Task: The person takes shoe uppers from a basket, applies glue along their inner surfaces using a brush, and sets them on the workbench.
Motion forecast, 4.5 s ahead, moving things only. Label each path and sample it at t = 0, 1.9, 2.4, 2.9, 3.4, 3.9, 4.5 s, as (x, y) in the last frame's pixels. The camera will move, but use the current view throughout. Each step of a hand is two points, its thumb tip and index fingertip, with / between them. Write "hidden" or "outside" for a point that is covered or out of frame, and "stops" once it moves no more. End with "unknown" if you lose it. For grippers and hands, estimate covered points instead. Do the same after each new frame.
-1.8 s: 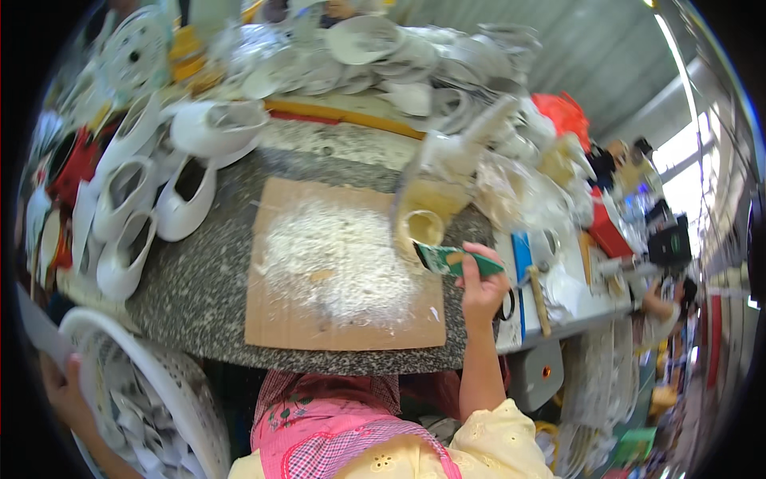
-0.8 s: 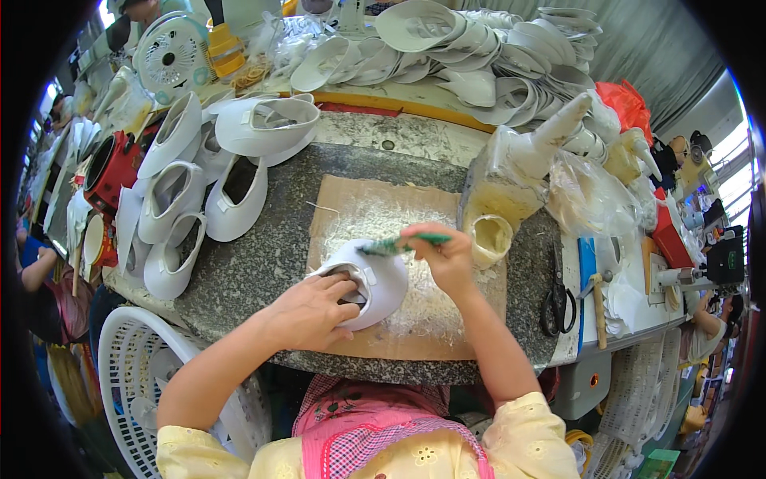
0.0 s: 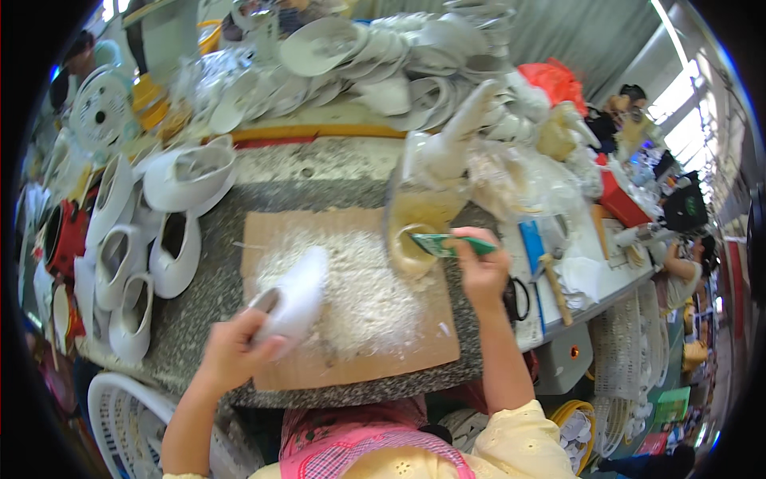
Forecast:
green-handled glue brush: (452, 245) (341, 251) (341, 325) (433, 296) (453, 261) (458, 254) (517, 336)
white shoe upper: (291, 302) (275, 286) (271, 280) (281, 294) (309, 284) (252, 292) hidden
left hand: (274, 338)/(266, 330) (218, 311)/(290, 272) (205, 285)/(282, 260) (250, 283)/(291, 283) (318, 345)/(323, 319) (289, 315)/(293, 284) (300, 307)/(305, 275)
right hand: (448, 244)/(447, 237) (359, 250)/(352, 239) (356, 309)/(346, 301) (441, 289)/(437, 282) (459, 260)/(458, 254) (465, 251)/(463, 245) (533, 324)/(523, 318)

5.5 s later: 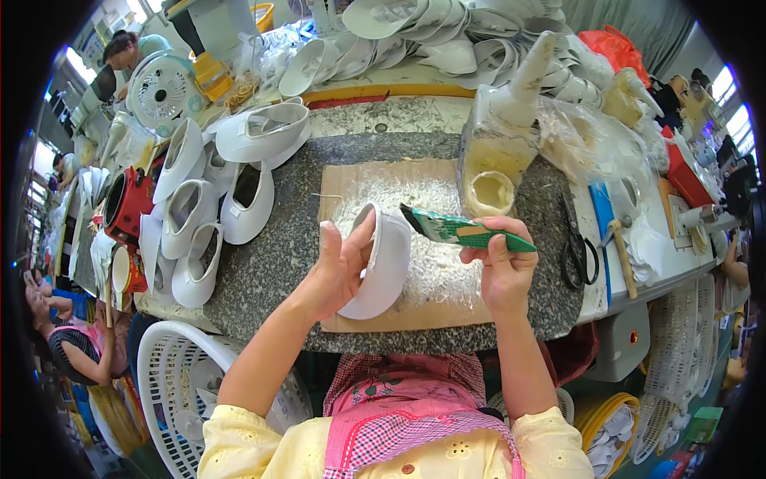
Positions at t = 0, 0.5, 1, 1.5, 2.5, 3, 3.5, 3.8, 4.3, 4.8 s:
green-handled glue brush: (467, 232) (439, 209) (462, 265) (468, 256) (388, 290) (403, 301) (455, 299) (457, 303) (478, 291) (467, 266)
white shoe upper: (377, 261) (385, 238) (388, 223) (382, 244) (358, 242) (367, 231) (373, 228) (373, 226) (399, 208) (386, 242)
left hand: (329, 217)/(382, 218) (290, 203)/(378, 202) (287, 190)/(379, 190) (371, 231)/(359, 230) (309, 273)/(307, 261) (316, 264)/(317, 250) (318, 256)/(318, 237) (316, 258)/(320, 237) (327, 271)/(336, 259) (337, 272)/(344, 252)
right hand: (501, 234)/(491, 222) (463, 229)/(460, 220) (461, 293)/(459, 283) (471, 268)/(474, 254) (395, 304)/(385, 298) (408, 302)/(406, 297) (449, 301)/(450, 293) (448, 303)/(448, 297) (463, 291)/(468, 284) (476, 277)/(478, 265)

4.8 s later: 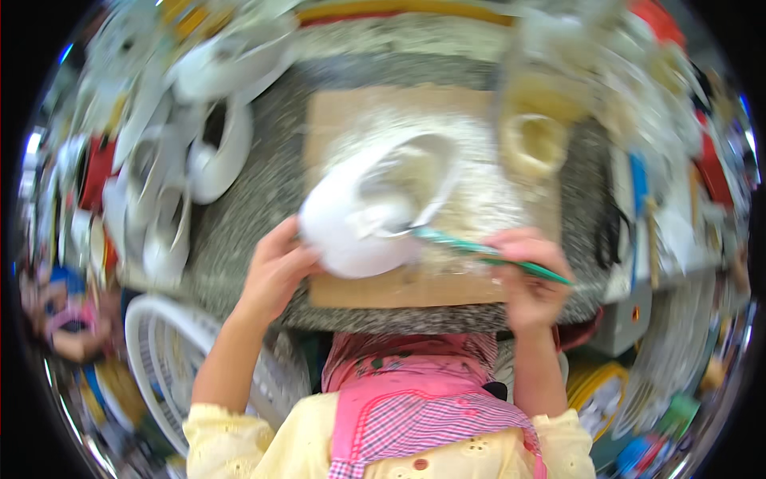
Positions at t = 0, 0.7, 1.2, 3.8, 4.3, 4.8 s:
green-handled glue brush: (485, 253) (431, 255) (416, 289) (637, 363) (613, 329) (619, 309)
white shoe upper: (373, 206) (362, 211) (378, 221) hidden hidden (312, 127)
left hand: (313, 250)/(321, 221) (313, 258)/(318, 236) (334, 264)/(340, 237) unknown
right hand: (495, 266)/(500, 254) (441, 273)/(431, 265) (416, 276)/(407, 272) (648, 371)/(651, 358) (624, 328)/(620, 316) (632, 310)/(631, 295)

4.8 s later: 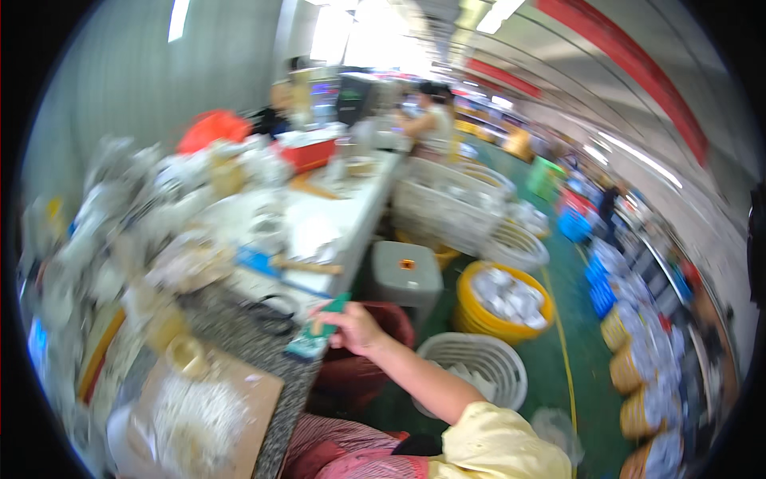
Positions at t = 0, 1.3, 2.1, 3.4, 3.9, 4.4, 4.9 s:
green-handled glue brush: (318, 328) (220, 360) (222, 332) (239, 410) (259, 373) (255, 378) (180, 398)
white shoe upper: (134, 442) (139, 457) (141, 432) hidden (112, 415) (133, 417) (183, 428)
left hand: outside/(130, 473) outside/(134, 477) (132, 453)/(127, 431) unknown
right hand: (322, 316)/(314, 312) (227, 355)/(217, 349) (223, 323)/(217, 321) (234, 393)/(231, 392) (268, 352)/(256, 351) (262, 350)/(251, 350) (179, 396)/(174, 389)

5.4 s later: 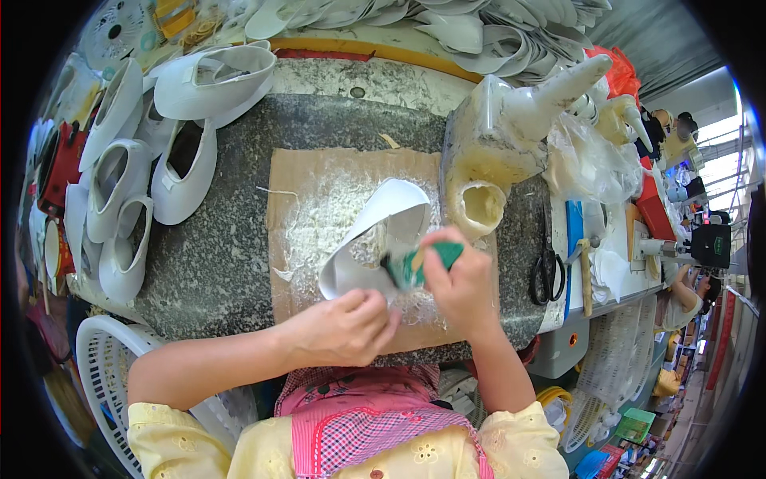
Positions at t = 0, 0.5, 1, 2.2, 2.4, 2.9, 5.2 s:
green-handled glue brush: (420, 263) (531, 237) (401, 272) (389, 295) (354, 287) (436, 315) (445, 279)
white shoe upper: (375, 242) (356, 250) (365, 242) (350, 247) (355, 240) (345, 161) hidden
left hand: (363, 331)/(375, 310) (329, 324)/(343, 303) (347, 328)/(366, 310) (317, 331)/(331, 316) (316, 324)/(332, 313) (288, 154)/(294, 145) unknown
right hand: (439, 243)/(438, 239) (532, 247)/(541, 237) (413, 285)/(413, 273) (383, 303)/(368, 308) (374, 289)/(360, 293) (457, 299)/(446, 291) (463, 278)/(460, 264)

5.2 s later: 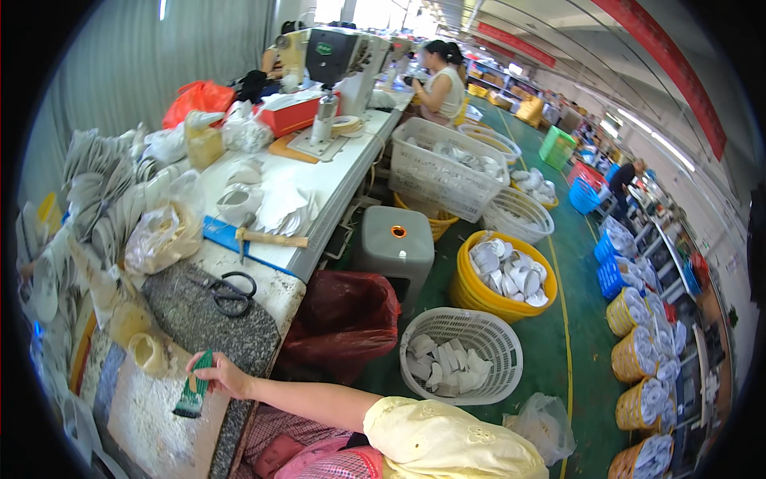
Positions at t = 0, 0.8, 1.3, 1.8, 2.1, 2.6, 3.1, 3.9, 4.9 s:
green-handled glue brush: (194, 386) (215, 353) (226, 334) (222, 353) (214, 356) (219, 348) (224, 339) (207, 382) (197, 382)
right hand: (195, 373)/(190, 369) (223, 336)/(207, 334) (233, 321)/(218, 321) (225, 337)/(224, 345) (224, 336)/(217, 342) (231, 328)/(221, 333) (227, 321)/(212, 323) (210, 366)/(201, 361) (200, 370)/(191, 366)

